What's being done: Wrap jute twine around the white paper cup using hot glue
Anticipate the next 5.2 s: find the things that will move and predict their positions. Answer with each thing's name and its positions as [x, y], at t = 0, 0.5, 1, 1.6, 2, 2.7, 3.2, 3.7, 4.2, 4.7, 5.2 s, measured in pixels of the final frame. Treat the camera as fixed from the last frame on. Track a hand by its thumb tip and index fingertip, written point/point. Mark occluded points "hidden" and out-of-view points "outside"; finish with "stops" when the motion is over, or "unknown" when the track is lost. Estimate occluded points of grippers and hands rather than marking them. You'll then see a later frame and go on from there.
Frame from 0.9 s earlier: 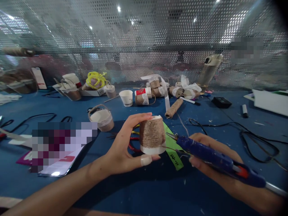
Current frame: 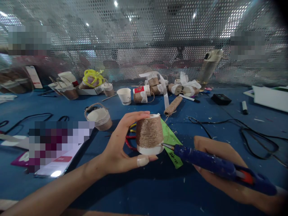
twine-wrapped paper cup: [150, 135] [151, 136] [150, 137] [149, 138] [153, 141] [155, 137] [157, 140] [162, 144] [164, 144] [161, 140] [157, 138]
blue hot glue gun: [220, 167] [218, 175] [221, 173] [217, 162] [211, 140] [206, 144] [207, 136] [202, 136] [197, 139] [200, 135] [203, 147]
left hand: [153, 160]/[148, 117] [157, 161]/[154, 121] [154, 164]/[148, 119] [152, 169]/[147, 118] [153, 174]/[149, 121] [160, 160]/[154, 119] [161, 162]/[154, 123] [164, 171]/[158, 126] [166, 172]/[158, 127] [166, 162]/[161, 124] [164, 157]/[158, 122]
right hand: [195, 165]/[211, 170] [195, 171]/[210, 172] [196, 172]/[210, 173] [193, 161]/[206, 169] [188, 144]/[197, 152] [180, 156]/[185, 152] [181, 144]/[190, 144] [179, 144]/[184, 142] [179, 148]/[184, 145] [181, 141]/[180, 137] [180, 150]/[177, 136]

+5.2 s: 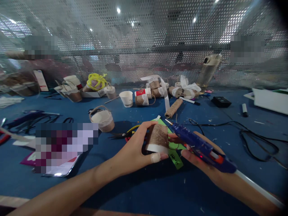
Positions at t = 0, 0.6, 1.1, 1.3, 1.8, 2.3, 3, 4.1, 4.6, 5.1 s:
twine-wrapped paper cup: [158, 139] [162, 152] [168, 193] [163, 163] [157, 136] [159, 141] [153, 136] [152, 137] [151, 135] [150, 133]
blue hot glue gun: [202, 148] [201, 137] [206, 128] [223, 131] [209, 137] [211, 144] [223, 162] [210, 168] [213, 164] [213, 158]
jute twine spool: [174, 108] [174, 108] [167, 109] stops
left hand: [165, 158]/[159, 124] [166, 188]/[164, 132] outside/[184, 173] [163, 206]/[170, 141] [157, 156]/[154, 119] [158, 165]/[157, 123] [151, 162]/[145, 117] [158, 159]/[158, 121] [154, 159]/[150, 117] [151, 159]/[145, 114]
right hand: [180, 151]/[177, 137] [181, 141]/[178, 129] [186, 132]/[187, 133] [193, 133]/[194, 136] [186, 141]/[190, 138] [187, 148]/[185, 136] [195, 162]/[207, 169] [194, 166]/[207, 167] [194, 162]/[209, 166] [194, 157]/[205, 163]

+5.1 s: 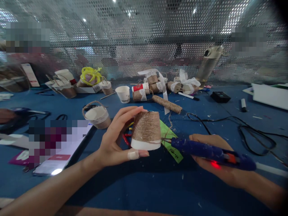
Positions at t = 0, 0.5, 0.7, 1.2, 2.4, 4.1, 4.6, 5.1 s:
twine-wrapped paper cup: [147, 130] [152, 135] [157, 138] [154, 132] [164, 142] [150, 134] [152, 127] [151, 130]
blue hot glue gun: [212, 154] [218, 135] [209, 134] [209, 134] [201, 131] [203, 134] [222, 145] [216, 161]
left hand: [148, 156]/[141, 109] [152, 162]/[146, 112] [159, 164]/[152, 115] [157, 152]/[150, 112] [162, 169]/[157, 124] [147, 169]/[133, 110] [150, 150]/[144, 109] [152, 154]/[148, 109]
right hand: [192, 153]/[203, 160] [191, 137]/[199, 147] [182, 145]/[181, 133] [181, 146]/[185, 147] [179, 142]/[184, 144] [183, 141]/[184, 134] [192, 144]/[203, 153] [191, 159]/[204, 165]

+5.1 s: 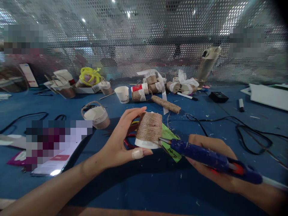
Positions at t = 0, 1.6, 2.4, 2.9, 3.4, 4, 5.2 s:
twine-wrapped paper cup: [149, 130] [145, 131] [150, 134] [153, 134] [153, 134] [152, 132] [161, 142]
blue hot glue gun: [213, 160] [215, 160] [229, 136] [235, 146] [211, 148] [210, 147] [201, 134]
left hand: [151, 154]/[146, 109] [147, 161]/[141, 109] [153, 161]/[146, 113] [159, 157]/[154, 117] [158, 156]/[152, 116] [156, 153]/[152, 115] [162, 171]/[154, 124]
right hand: [189, 159]/[201, 164] [190, 159]/[203, 164] [197, 134]/[201, 144] [189, 146]/[201, 143] [184, 145]/[186, 143] [179, 148]/[183, 146] [179, 145]/[187, 143]

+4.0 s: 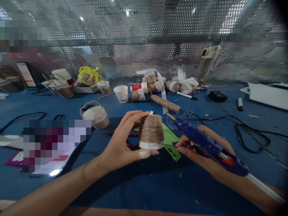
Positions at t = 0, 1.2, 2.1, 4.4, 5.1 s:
twine-wrapped paper cup: [152, 132] [160, 142] [160, 138] [147, 130] [143, 132]
blue hot glue gun: [209, 146] [200, 133] [202, 133] [212, 155] [209, 166]
left hand: [156, 153]/[151, 115] [161, 170]/[153, 124] [159, 164]/[156, 118] [139, 146]/[145, 110] [147, 157]/[145, 112]
right hand: [179, 148]/[183, 145] [178, 144]/[186, 142] [178, 144]/[183, 139] [187, 160]/[196, 160] [189, 164]/[192, 166]

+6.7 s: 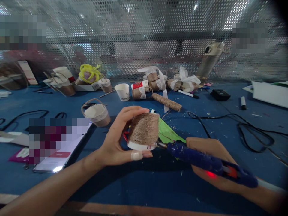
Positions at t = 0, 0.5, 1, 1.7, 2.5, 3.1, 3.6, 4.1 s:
twine-wrapped paper cup: [144, 131] [146, 132] [143, 131] [145, 135] [142, 132] [142, 132] [141, 129] [151, 133]
blue hot glue gun: [210, 163] [209, 166] [209, 160] [214, 172] [213, 167] [214, 167] [218, 158] [217, 144]
left hand: [151, 159]/[146, 111] [151, 157]/[147, 113] [147, 164]/[142, 110] [153, 167]/[148, 115] [146, 172]/[143, 112] [145, 172]/[143, 112] [143, 169]/[140, 110] [159, 162]/[151, 115]
right hand: [189, 162]/[201, 167] [189, 164]/[202, 167] [189, 161]/[203, 166] [189, 165]/[203, 171] [191, 164]/[203, 169] [192, 165]/[204, 170] [191, 158]/[204, 165] [183, 150]/[186, 133]

